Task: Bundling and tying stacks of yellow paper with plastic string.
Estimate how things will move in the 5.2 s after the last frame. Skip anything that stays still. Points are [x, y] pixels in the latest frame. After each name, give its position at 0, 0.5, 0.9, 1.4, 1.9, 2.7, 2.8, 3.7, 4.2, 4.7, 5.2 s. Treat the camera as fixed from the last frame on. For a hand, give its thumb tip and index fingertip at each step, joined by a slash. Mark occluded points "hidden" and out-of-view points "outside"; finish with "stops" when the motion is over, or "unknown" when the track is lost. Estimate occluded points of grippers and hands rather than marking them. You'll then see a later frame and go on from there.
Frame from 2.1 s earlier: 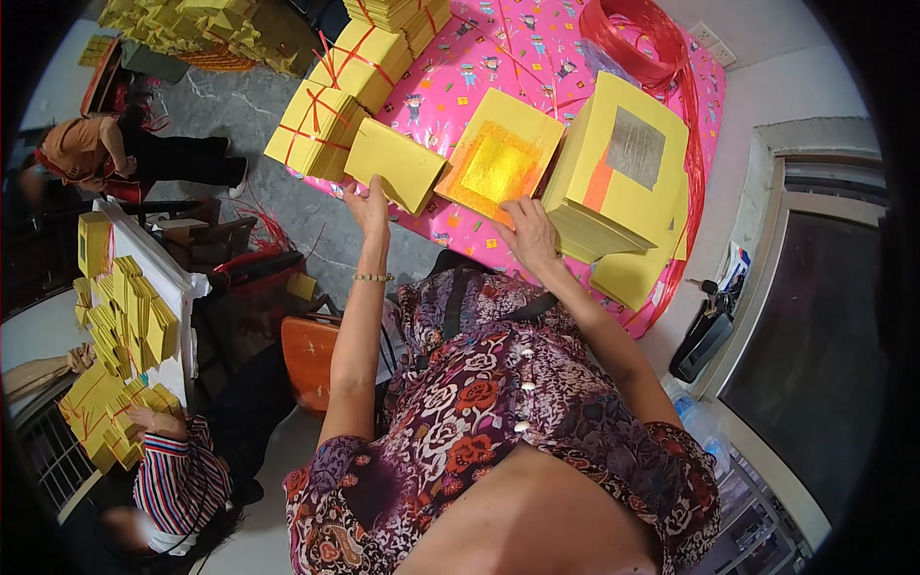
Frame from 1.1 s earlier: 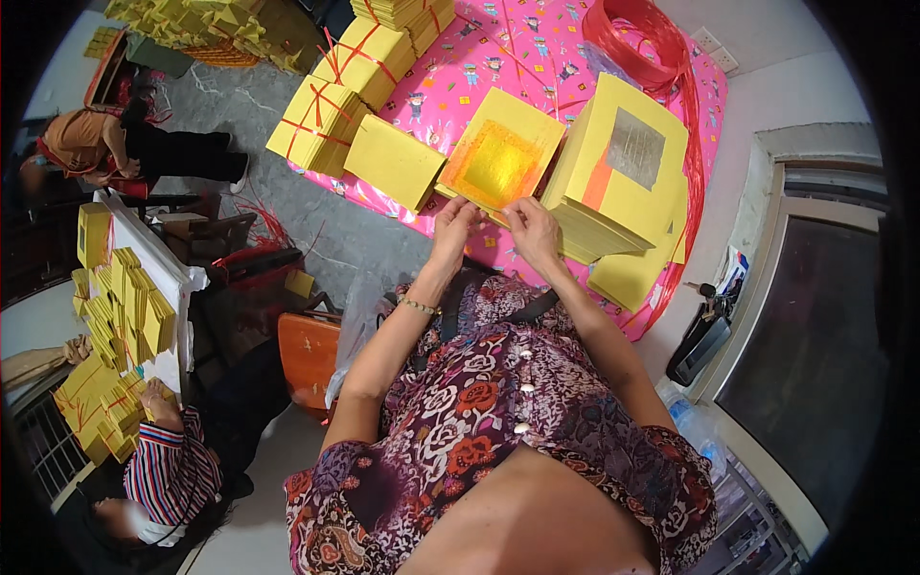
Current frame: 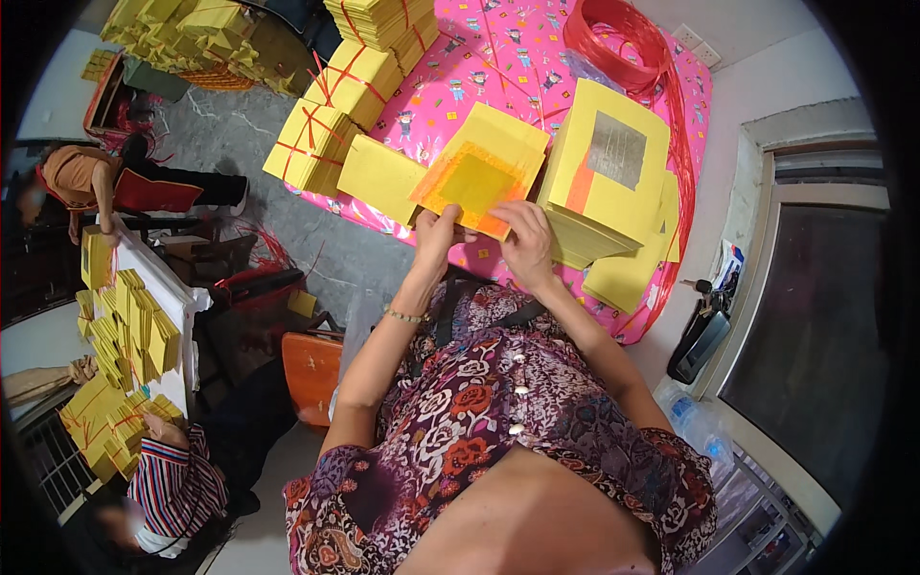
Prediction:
sheaf of yellow paper with gold foil: [476, 180] [483, 200] [452, 209] [465, 220] [469, 216] [474, 212] [472, 213] [484, 210] [486, 212] [469, 236] [444, 250]
left hand: [456, 204]/[465, 206] [461, 245]/[461, 214] [439, 232]/[436, 217] [461, 232]/[413, 186] [455, 214]/[446, 187] [458, 205]/[460, 186] [458, 206]/[459, 187] [472, 226]/[453, 186] [476, 227]/[457, 187] [455, 229]/[446, 201] [429, 240]/[423, 214]
right hand: [504, 229]/[501, 211] [504, 235]/[489, 218] [487, 229]/[519, 185] [477, 239]/[485, 192] [482, 220]/[480, 190] [481, 214]/[484, 190] [479, 215]/[485, 189] [489, 232]/[500, 185] [491, 232]/[499, 186] [493, 202]/[485, 197] [473, 223]/[464, 217]

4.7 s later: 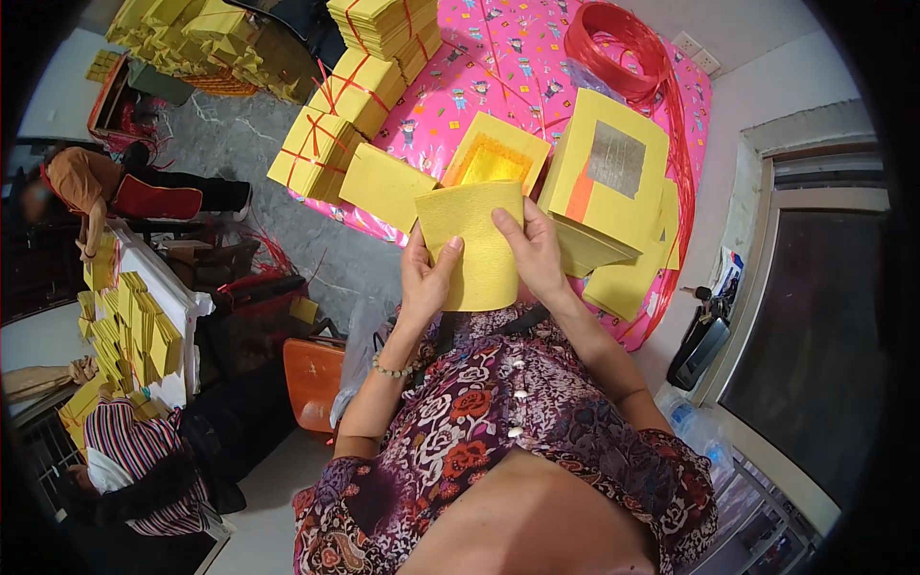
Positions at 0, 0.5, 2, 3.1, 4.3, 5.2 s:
sheaf of yellow paper with gold foil: [471, 244] [447, 258] [422, 223] [397, 194] [379, 191] hidden
left hand: [458, 238]/[449, 210] [433, 248]/[427, 222] [406, 223]/[397, 207] [389, 203]/[381, 191] [369, 204]/[349, 200] [379, 215]/[343, 213]
right hand: [496, 211]/[487, 206] [476, 232]/[467, 225] [468, 252]/[466, 248] [428, 185]/[431, 164] [419, 212]/[421, 194] [624, 285]/[627, 274]

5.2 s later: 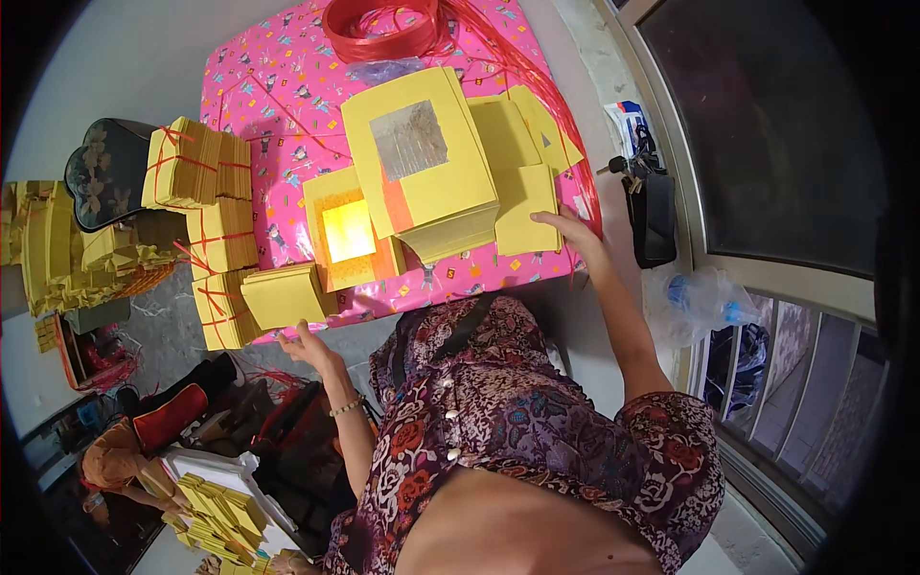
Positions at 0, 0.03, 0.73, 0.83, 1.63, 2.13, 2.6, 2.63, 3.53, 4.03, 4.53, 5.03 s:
thick stack of folded yellow paper: [526, 210] [526, 210] [523, 208] [524, 209] [537, 149] [417, 150] [394, 143] [393, 142] [372, 147] [377, 155] stops
left hand: [298, 319]/[278, 334] [299, 319]/[279, 334] [362, 294]/[333, 284] [379, 287]/[349, 272] [352, 209]/[343, 184] [389, 139]/[378, 122] [348, 116]/[373, 119] [348, 117]/[373, 119] [299, 140]/[323, 131] [306, 147]/[342, 139] [316, 148]/[345, 136] [321, 146]/[350, 136]
right hand: [534, 215]/[536, 199] [534, 216]/[536, 199] [529, 214]/[527, 202] [531, 215]/[529, 203] [574, 153]/[548, 141] [430, 130]/[421, 133] [399, 100]/[391, 123] [397, 98]/[390, 122] [425, 115]/[402, 111] [422, 131]/[409, 115] [417, 136]/[412, 119] [418, 124]/[401, 126]

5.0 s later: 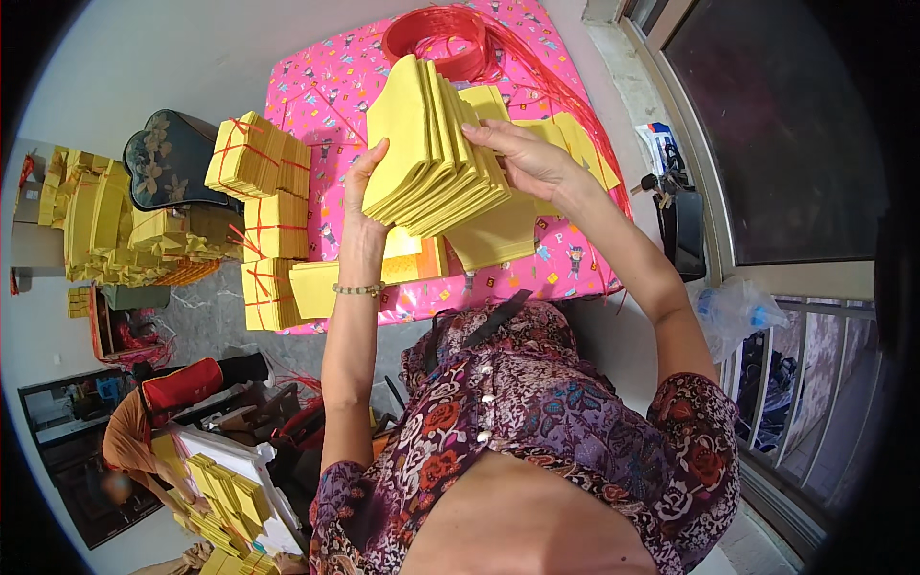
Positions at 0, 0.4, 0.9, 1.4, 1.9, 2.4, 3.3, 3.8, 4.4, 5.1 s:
thick stack of folded yellow paper: [433, 145] [439, 144] [444, 145] [466, 155] [471, 163] [467, 150] [461, 137] [451, 141] [455, 135] [453, 131]
folded yellow paper packet: hidden hidden hidden [454, 135] [454, 126] [556, 125] [535, 132] stops
left hand: [381, 142]/[407, 137] [391, 141]/[416, 134] [402, 140]/[423, 136] [440, 140]/[442, 131] [398, 124]/[439, 124] [434, 137]/[436, 136] [427, 125]/[434, 124] [454, 172]/[406, 123] [465, 192]/[413, 133] [468, 199]/[418, 137]
right hand: [467, 126]/[453, 131] [475, 117]/[456, 125] [480, 126]/[465, 135] [492, 128]/[509, 121] [499, 117]/[505, 113] [574, 130]/[574, 137] [511, 89]/[497, 96] [503, 170]/[499, 90] [489, 202]/[521, 93] [489, 215]/[517, 98]

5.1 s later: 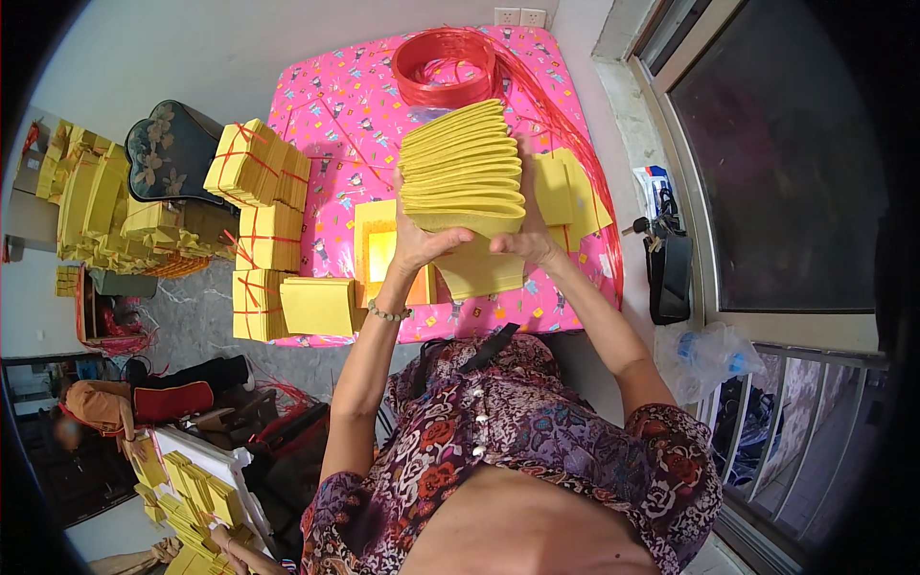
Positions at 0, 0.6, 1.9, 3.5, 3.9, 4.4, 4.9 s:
thick stack of folded yellow paper: [461, 168] [458, 171] [473, 185] [466, 185] stops
left hand: [470, 237]/[425, 168] [469, 232]/[428, 165] [446, 160]/[453, 174] [471, 149]/[467, 135] [472, 149]/[462, 146] [470, 150]/[464, 142] [472, 148]/[459, 120]
right hand: [490, 255]/[526, 140] [483, 251]/[514, 138] [487, 158]/[498, 150] [471, 244]/[517, 174] [472, 256]/[514, 182] [473, 255]/[514, 182] [485, 241]/[540, 171]

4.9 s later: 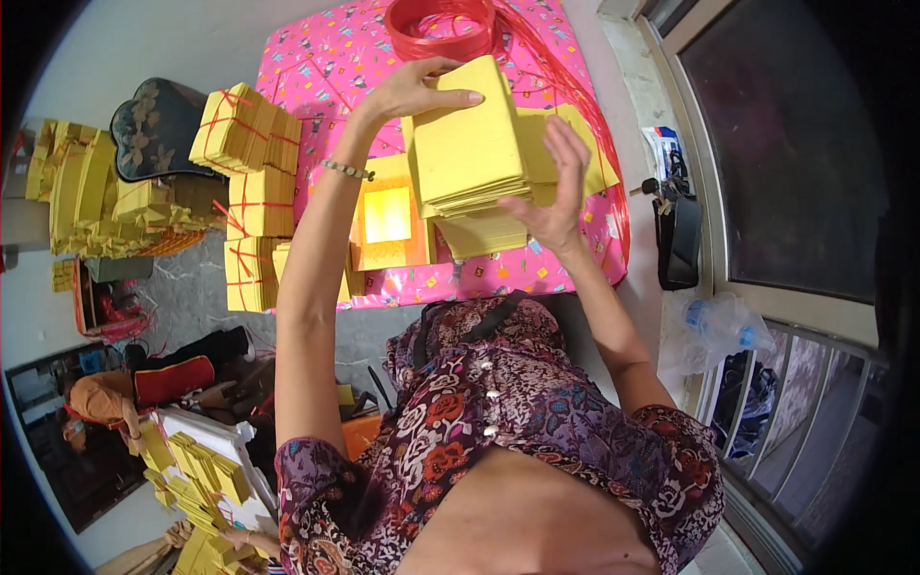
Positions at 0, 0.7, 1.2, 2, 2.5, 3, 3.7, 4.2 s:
stack of folded yellow paper: [285, 262] [285, 262] [320, 273] [338, 286] [335, 313] [306, 305] [328, 293] [332, 288]
left hand: [478, 100]/[462, 72] [357, 136]/[345, 110] [316, 298]/[308, 310] [343, 299]/[350, 299] [332, 323]/[335, 310] unknown
right hand: [495, 199]/[554, 125] [478, 250]/[476, 237] [318, 257]/[329, 221] [330, 282]/[345, 263] [339, 309]/[343, 286] [364, 274]/[356, 234] [389, 264]/[383, 240] [385, 274]/[389, 235]

